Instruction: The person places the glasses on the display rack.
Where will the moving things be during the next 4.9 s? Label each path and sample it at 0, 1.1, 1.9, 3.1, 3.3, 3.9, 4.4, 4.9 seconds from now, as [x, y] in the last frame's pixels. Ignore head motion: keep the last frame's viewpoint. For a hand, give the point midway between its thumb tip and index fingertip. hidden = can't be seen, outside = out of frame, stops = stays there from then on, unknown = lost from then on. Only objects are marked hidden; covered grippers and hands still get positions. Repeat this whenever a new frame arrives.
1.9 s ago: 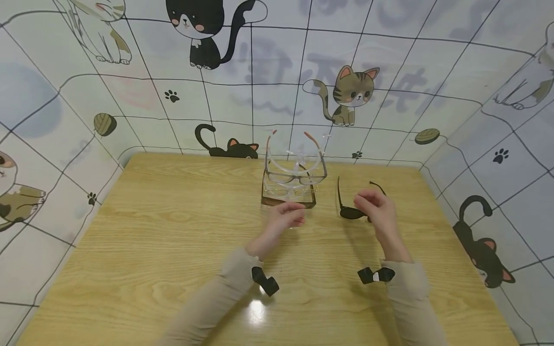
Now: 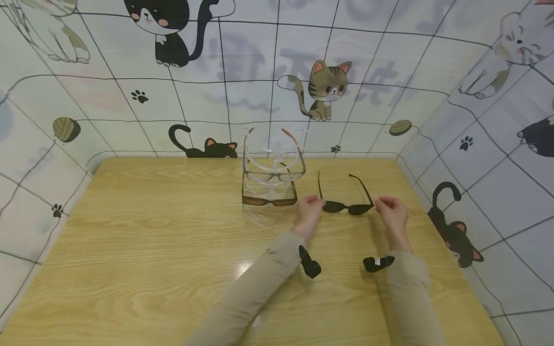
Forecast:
black sunglasses: [346, 207] [352, 208] [375, 205] [357, 172] [346, 166] [305, 153] [283, 151] [278, 155]
left hand: [325, 198] [331, 198] [349, 190] [325, 154] [312, 148] [269, 136] [247, 135] [244, 142]
right hand: [382, 199] [384, 202] [412, 197] [403, 162] [393, 154] [350, 140] [325, 138] [317, 142]

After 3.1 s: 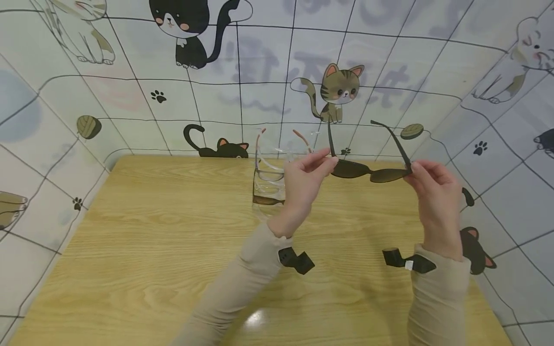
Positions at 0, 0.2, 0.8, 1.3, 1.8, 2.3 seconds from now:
black sunglasses: [370, 172] [360, 166] [320, 152] [298, 150] [292, 154] [291, 156]
left hand: [338, 154] [325, 148] [284, 135] [262, 135] [259, 141] [258, 145]
right hand: [415, 164] [405, 156] [363, 141] [338, 139] [330, 143] [328, 146]

